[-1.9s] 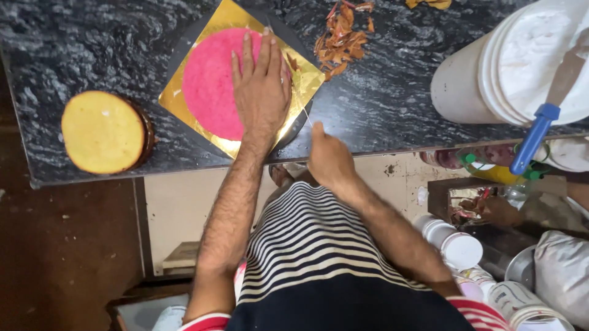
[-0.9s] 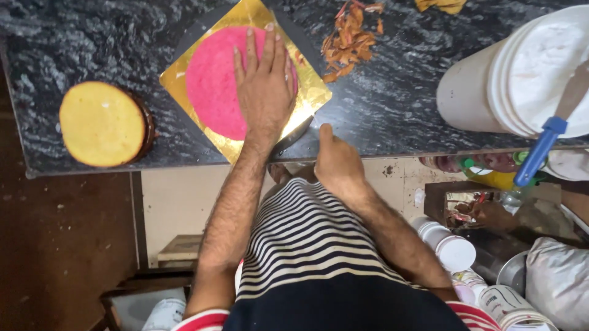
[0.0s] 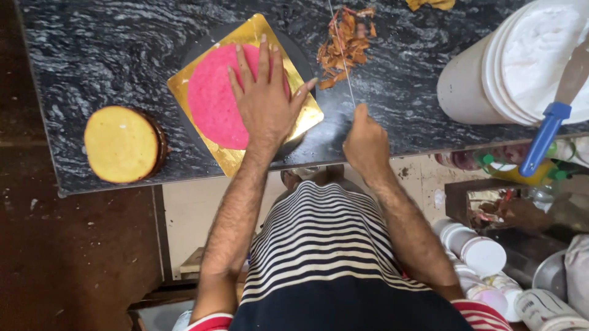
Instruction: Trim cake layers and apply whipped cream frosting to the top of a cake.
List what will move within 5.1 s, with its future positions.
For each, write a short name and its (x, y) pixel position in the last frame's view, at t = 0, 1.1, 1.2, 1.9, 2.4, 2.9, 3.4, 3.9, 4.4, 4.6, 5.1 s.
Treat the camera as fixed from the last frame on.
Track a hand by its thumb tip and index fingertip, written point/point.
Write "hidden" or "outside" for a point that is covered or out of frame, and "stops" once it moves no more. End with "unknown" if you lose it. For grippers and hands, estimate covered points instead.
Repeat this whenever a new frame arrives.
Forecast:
pink-topped layer cake: (238, 97) (244, 102) (250, 97) (240, 77) (220, 83) (227, 88) (228, 87) (214, 94) (211, 100) (214, 93) (217, 84)
square gold cake board: (245, 99) (246, 103) (253, 99) (241, 87) (224, 89) (231, 94) (229, 92) (215, 103) (209, 109) (211, 102) (212, 91)
long knife with wooden handle: (349, 83) (346, 96) (336, 98) (334, 112) (354, 130) (381, 83) stops
round dark gray turntable: (245, 98) (270, 96) (272, 95) (261, 83) (258, 84) (265, 86) (264, 82) (260, 88) (261, 91) (268, 85) (268, 79)
left hand: (311, 81)/(273, 48) (174, 125)/(151, 130) (187, 129)/(185, 127) (242, 173)/(218, 150) (207, 171)/(197, 148) (193, 148)/(204, 139) (188, 141)/(192, 135) (180, 101)/(156, 101) (184, 104)/(148, 101) (173, 109)/(146, 109) (186, 100)/(160, 103)
right hand: (356, 126)/(357, 116) (351, 126)/(349, 109) (340, 124)/(338, 99) (338, 140)/(338, 113) (360, 165)/(357, 139) (344, 100)/(347, 84) (296, 122)/(304, 136) (231, 63)/(240, 22) (238, 87)/(248, 38) (246, 60)/(269, 15) (238, 54)/(253, 9)

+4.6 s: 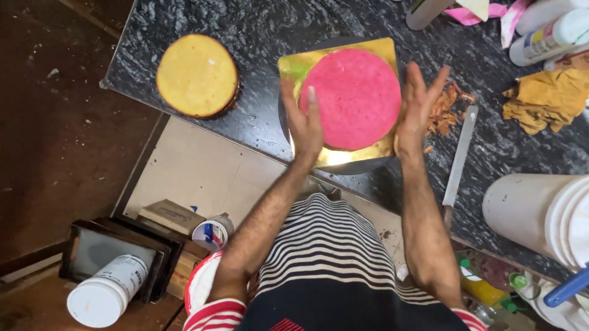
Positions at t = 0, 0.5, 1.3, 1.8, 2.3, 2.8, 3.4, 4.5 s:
pink-topped layer cake: (351, 99) (354, 93) (344, 99) (369, 105) (346, 118) (327, 121) (340, 117) outside
square gold cake board: (342, 104) (345, 95) (341, 106) (357, 114) (343, 118) (328, 128) (339, 124) (130, 9)
round dark gray turntable: (344, 107) (346, 102) (338, 107) (343, 108) (333, 112) (323, 116) stops
left hand: (312, 90)/(280, 73) (321, 88)/(290, 73) (322, 92)/(293, 74) (396, 107)/(368, 39) (378, 148)/(377, 111) (284, 109)/(266, 82) (267, 119)/(241, 106) (92, 55)/(103, 41)
right hand: (413, 97)/(438, 71) (405, 87)/(429, 59) (392, 96)/(414, 67) (418, 95)/(436, 59) (436, 63)/(470, 26) (371, 141)/(392, 104) (418, 152)/(423, 150) (298, 98)/(310, 100)

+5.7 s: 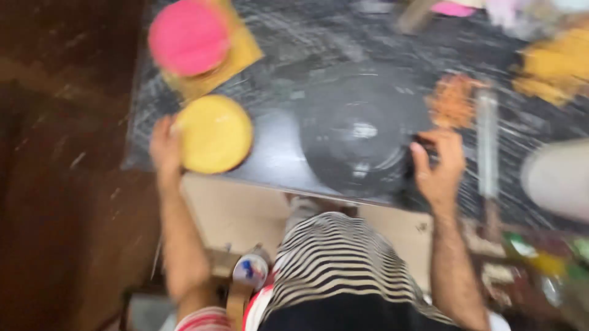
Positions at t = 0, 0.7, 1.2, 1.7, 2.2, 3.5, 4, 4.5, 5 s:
long knife with wooden handle: (488, 167) (474, 194) (518, 201) outside stops
square gold cake board: hidden hidden hidden hidden hidden hidden (424, 202) (415, 188) (401, 167)
round yellow sponge cake: (213, 134) (206, 121) (270, 145) stops
left hand: (177, 131)/(171, 118) (180, 130)/(156, 130) (231, 139)/(210, 129) (349, 205)/(332, 190) (259, 226)/(230, 241) unknown
right hand: (415, 146)/(423, 136) (473, 234)/(472, 228) (494, 233)/(511, 214) (463, 205)/(469, 201) (390, 168)/(393, 165) (407, 134)/(404, 131) (406, 208)/(406, 210) unknown

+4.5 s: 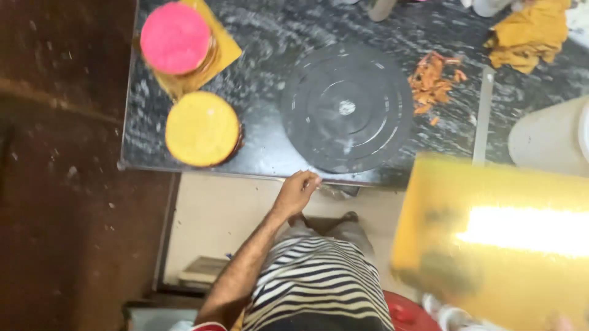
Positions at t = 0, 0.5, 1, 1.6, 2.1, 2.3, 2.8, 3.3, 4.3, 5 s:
long knife with wooden handle: (481, 143) (481, 143) outside (375, 201) (286, 209) (262, 226) (246, 224) (325, 203) (356, 207) (413, 189)
round dark gray turntable: (347, 108) (347, 108) (347, 108) (347, 108) (347, 108) (347, 108) (347, 108) (347, 108) (347, 108) (361, 146)
square gold cake board: (440, 182) (361, 159) (365, 141) (330, 150) (330, 150) (330, 150) (330, 150) (330, 150) (330, 150) (344, 151)
round yellow sponge cake: (203, 129) (203, 129) (203, 129) (242, 197) (232, 202) (227, 206) (204, 203) (271, 165) (276, 163) (312, 158)
left hand: (317, 186)/(314, 184) (343, 196)/(329, 185) (338, 190)/(326, 185) (263, 207)/(252, 211) (256, 204)/(251, 211) (257, 200)/(259, 207) (237, 200)/(241, 192) (299, 165)/(303, 160) (320, 174)/(292, 165) (357, 157)/(344, 124)

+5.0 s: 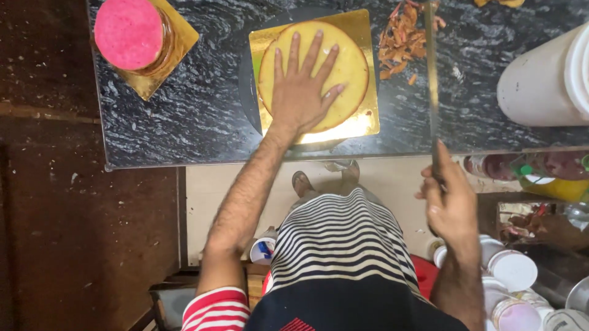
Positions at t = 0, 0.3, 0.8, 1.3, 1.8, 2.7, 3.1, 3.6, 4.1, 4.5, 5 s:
long knife with wooden handle: (434, 115) (388, 125) (441, 168) (408, 97) (371, 79) (360, 95) (342, 119) (344, 110) (345, 95) (372, 94) (343, 98)
round dark gray turntable: (309, 79) (303, 82) (297, 79) (301, 77) (291, 77) (287, 66) (285, 68) (284, 68) (286, 70) (289, 72) (286, 66)
square gold cake board: (315, 78) (308, 80) (303, 79) (301, 81) (292, 80) (285, 65) stops
round yellow sponge cake: (313, 77) (309, 75) (302, 74) (292, 74) (281, 68) (276, 52) (280, 54) stops
left hand: (343, 85)/(332, 43) (363, 108)/(352, 57) (337, 130)/(330, 78) (265, 75)/(239, 59) (255, 71)/(235, 59) (331, 61)/(329, 25) (325, 55)/(324, 26) (325, 53)/(322, 23) (329, 56)/(327, 25) (328, 55)/(329, 28) (326, 50)/(322, 21)
right hand: (431, 176)/(440, 140) (390, 172)/(393, 145) (440, 201)/(435, 177) (393, 131)/(400, 117) (346, 112)/(359, 106) (361, 133)/(371, 106) (344, 156)/(351, 129) (342, 137)/(347, 115) (343, 126)/(346, 106) (365, 131)/(373, 106) (347, 134)/(351, 106)

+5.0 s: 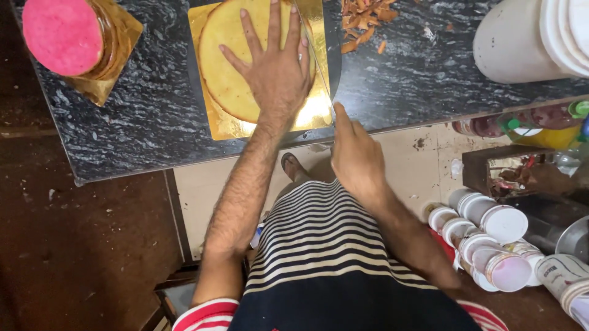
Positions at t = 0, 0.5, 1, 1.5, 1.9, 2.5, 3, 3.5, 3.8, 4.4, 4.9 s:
long knife with wooden handle: (329, 96) (322, 79) (323, 82) (332, 100) (326, 75) (340, 89) (329, 90) (323, 71) (324, 82) (338, 85) (323, 70)
square gold cake board: (261, 66) (260, 67) (261, 69) (265, 61) (265, 61) (268, 53) (260, 54) (257, 54) (258, 56) (262, 59) (255, 61)
round yellow sponge cake: (256, 59) (255, 60) (256, 64) (256, 54) (256, 56) (260, 48) (253, 44) (252, 45) (252, 49) (257, 53) (250, 57)
left hand: (304, 42)/(294, 10) (306, 46)/(296, 14) (306, 44)/(297, 12) (300, 31)/outside (304, 34)/(293, 0) (308, 33)/outside (299, 24)/outside (300, 27)/outside (299, 31)/outside (309, 29)/outside (301, 30)/outside
right hand: (337, 134)/(339, 102) (330, 109)/(331, 79) (333, 121)/(334, 93) (343, 141)/(345, 107) (332, 111)/(333, 76) (350, 131)/(354, 102) (336, 132)/(337, 97) (326, 107)/(328, 74) (333, 121)/(335, 91) (347, 132)/(351, 99) (328, 104)/(330, 72)

